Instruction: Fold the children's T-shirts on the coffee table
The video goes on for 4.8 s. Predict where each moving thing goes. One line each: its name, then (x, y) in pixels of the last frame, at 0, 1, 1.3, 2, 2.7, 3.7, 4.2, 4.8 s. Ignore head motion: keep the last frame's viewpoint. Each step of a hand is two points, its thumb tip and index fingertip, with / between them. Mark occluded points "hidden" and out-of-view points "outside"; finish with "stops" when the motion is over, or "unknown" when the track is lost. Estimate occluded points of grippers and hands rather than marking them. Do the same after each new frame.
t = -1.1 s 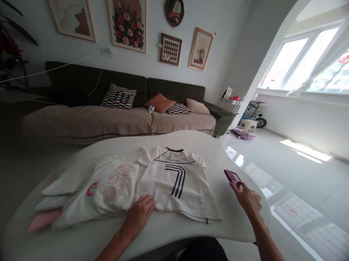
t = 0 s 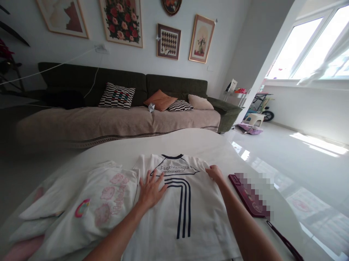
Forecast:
white number 7 T-shirt with navy trim: (180, 203) (182, 192) (182, 194) (188, 193) (192, 193) (184, 202) (182, 201) (176, 199)
left hand: (166, 186)/(163, 174) (154, 162)/(152, 156) (137, 164)/(135, 162) (152, 141)/(152, 142) (172, 164)/(171, 158) (172, 179)/(173, 169) (172, 179)/(173, 169) (172, 179)/(172, 174)

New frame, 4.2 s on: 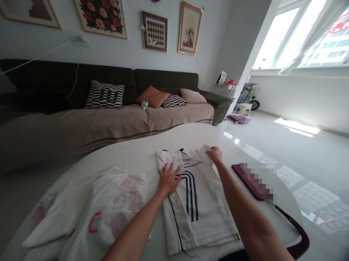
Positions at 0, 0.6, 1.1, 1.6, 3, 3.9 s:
white number 7 T-shirt with navy trim: (192, 196) (187, 195) (187, 197) (187, 195) (188, 206) (186, 208)
left hand: (182, 177)/(180, 167) (181, 177)/(180, 172) (181, 178)/(180, 171) (181, 178)/(180, 172) outside/(167, 248) outside/(172, 241)
right hand: (206, 152)/(208, 150) (215, 213)/(215, 205) (213, 228)/(204, 213) (191, 174)/(191, 164) (174, 240)/(174, 235) (170, 253)/(168, 247)

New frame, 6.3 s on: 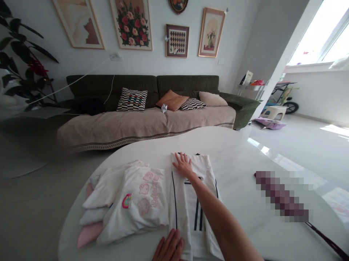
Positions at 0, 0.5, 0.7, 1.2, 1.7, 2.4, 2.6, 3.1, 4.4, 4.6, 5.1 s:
white number 7 T-shirt with navy trim: (195, 197) (196, 204) (196, 206) (198, 211) (211, 244) (200, 200) (203, 203) (203, 204) (216, 176) (222, 221) (209, 208)
right hand: (175, 165)/(177, 155) (209, 260)/(210, 227) (216, 252)/(210, 227) outside/(218, 247) (265, 255)/(243, 240) (214, 176)/(208, 172) (225, 180)/(221, 179) (235, 220)/(235, 213) (255, 202)/(244, 190) outside/(205, 252) (216, 216)/(212, 197)

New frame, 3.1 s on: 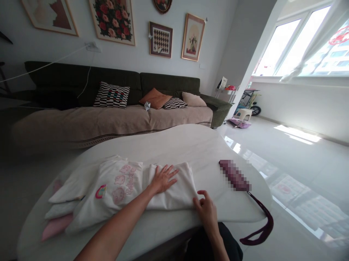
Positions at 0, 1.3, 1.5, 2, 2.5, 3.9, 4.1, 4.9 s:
white number 7 T-shirt with navy trim: (173, 187) (179, 159) (181, 192) (178, 189) (174, 194) (197, 151) stops
left hand: (177, 180)/(179, 171) (156, 154)/(160, 149) (146, 172)/(156, 162) (149, 227)/(156, 216) (149, 225)/(154, 216) (148, 226)/(154, 217) (146, 227)/(153, 215) (138, 254)/(145, 239)
right hand: (197, 196)/(198, 191) (203, 175)/(198, 167) (177, 233)/(165, 216) (183, 195)/(181, 182) (174, 198)/(181, 187) (168, 161)/(170, 156) (131, 194)/(131, 193) (109, 211)/(109, 206)

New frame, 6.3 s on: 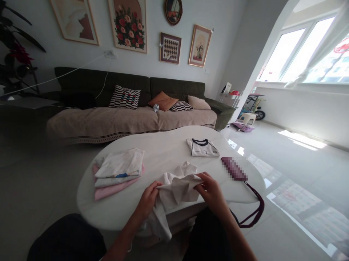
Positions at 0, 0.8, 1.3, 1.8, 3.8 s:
white T-shirt with pink print and rainbow: (173, 192) (182, 160) (195, 157) (191, 162) (181, 169)
left hand: (161, 187)/(166, 189) (141, 164)/(146, 160) (147, 154)/(150, 146) (140, 147)/(140, 145) (132, 108)/(134, 107)
right hand: (195, 183)/(194, 181) (223, 127)/(221, 125) (241, 98)/(237, 98) (242, 120)/(240, 120) (245, 106)/(240, 107)

